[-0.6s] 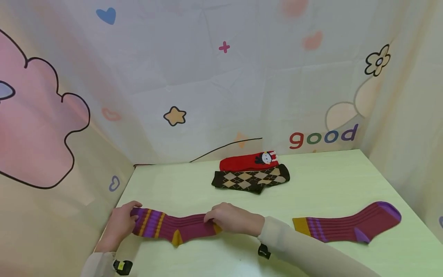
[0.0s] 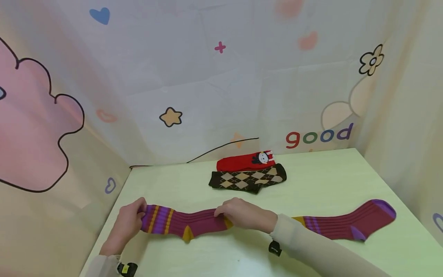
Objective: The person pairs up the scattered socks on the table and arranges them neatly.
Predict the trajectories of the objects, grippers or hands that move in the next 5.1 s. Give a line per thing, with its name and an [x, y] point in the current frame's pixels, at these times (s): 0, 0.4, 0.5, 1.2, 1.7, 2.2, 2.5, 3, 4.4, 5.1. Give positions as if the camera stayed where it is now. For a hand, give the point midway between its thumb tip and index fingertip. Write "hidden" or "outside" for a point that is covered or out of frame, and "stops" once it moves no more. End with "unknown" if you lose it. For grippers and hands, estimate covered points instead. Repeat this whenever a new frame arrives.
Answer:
maroon sock with purple cuff and yellow heel: [187, 224] [194, 221] [196, 221] [209, 219] [220, 219] [231, 219] [237, 220] [244, 222] [249, 222] [248, 221]
left hand: [152, 206] [159, 207] [161, 207] [174, 205] [183, 207] [192, 209] [197, 211] [205, 212] [212, 215] [211, 214]
right hand: [223, 210] [231, 209] [233, 209] [248, 208] [258, 206] [266, 204] [271, 204] [277, 204] [278, 205] [275, 202]

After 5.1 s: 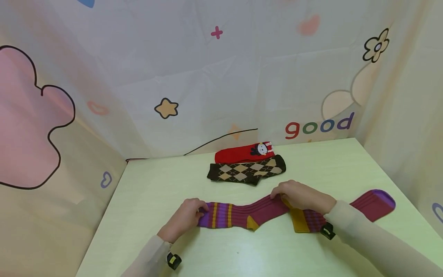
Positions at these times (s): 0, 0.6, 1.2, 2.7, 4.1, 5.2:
left hand: [209, 208] [208, 206] [208, 206] [211, 205] [259, 195] [293, 203]
right hand: [274, 195] [275, 194] [275, 195] [275, 195] [301, 182] [332, 181]

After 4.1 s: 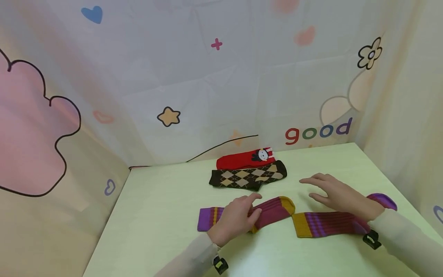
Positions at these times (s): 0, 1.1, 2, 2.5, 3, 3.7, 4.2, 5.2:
maroon sock with yellow cuff and purple heel: [343, 223] [343, 223] [343, 223] [343, 223] [343, 223] [331, 214] [332, 216] [335, 220]
left hand: [261, 200] [295, 207] [303, 214] [304, 220] [304, 221] [305, 221] [306, 221] [310, 219]
right hand: [302, 186] [333, 185] [350, 191] [356, 195] [364, 195] [372, 197] [372, 197] [375, 200]

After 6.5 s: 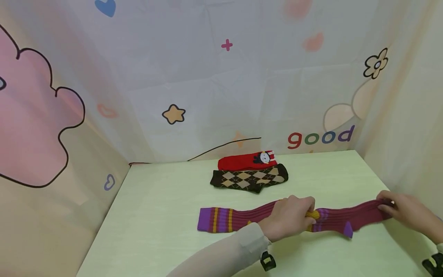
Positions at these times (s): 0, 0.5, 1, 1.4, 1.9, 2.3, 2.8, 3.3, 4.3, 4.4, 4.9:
maroon sock with yellow cuff and purple heel: [346, 219] [343, 217] [336, 213] [329, 211] [318, 209] [308, 207] [299, 205] [289, 204] [272, 204] [270, 205] [261, 207]
left hand: [309, 213] [310, 211] [302, 207] [294, 203] [280, 200] [267, 198] [257, 197] [247, 196] [229, 195] [228, 196] [218, 198]
right hand: [370, 202] [367, 200] [361, 199] [357, 197] [349, 193] [343, 192] [334, 189] [324, 187] [309, 191] [308, 191] [298, 193]

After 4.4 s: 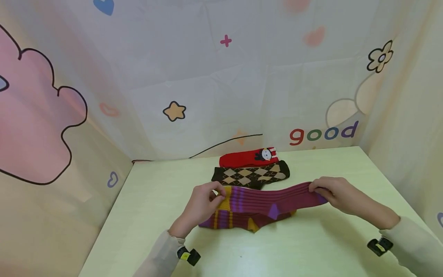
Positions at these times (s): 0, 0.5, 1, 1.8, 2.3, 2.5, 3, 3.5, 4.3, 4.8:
maroon sock with yellow cuff and purple heel: [271, 202] [262, 204] [254, 207] [250, 211] [250, 213] stops
left hand: [228, 193] [219, 195] [211, 198] [209, 203] [209, 204] [209, 206] [210, 207] stops
right hand: [309, 188] [299, 190] [291, 192] [284, 194] [283, 196] [283, 197] stops

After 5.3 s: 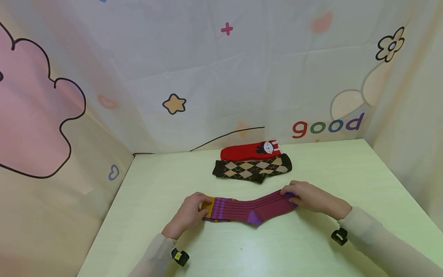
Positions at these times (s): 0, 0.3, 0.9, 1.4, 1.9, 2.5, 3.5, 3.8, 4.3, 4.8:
maroon sock with yellow cuff and purple heel: [252, 209] [252, 210] [252, 210] [252, 210] [252, 210] [252, 210] [252, 210] [251, 210] [253, 206] [257, 200]
left hand: [214, 202] [214, 202] [215, 203] [214, 201] [217, 197] [223, 205] [223, 209] [224, 209] [227, 205] [231, 199]
right hand: [283, 194] [283, 194] [283, 194] [282, 193] [277, 196] [271, 204] [273, 207] [273, 206] [276, 204] [279, 198]

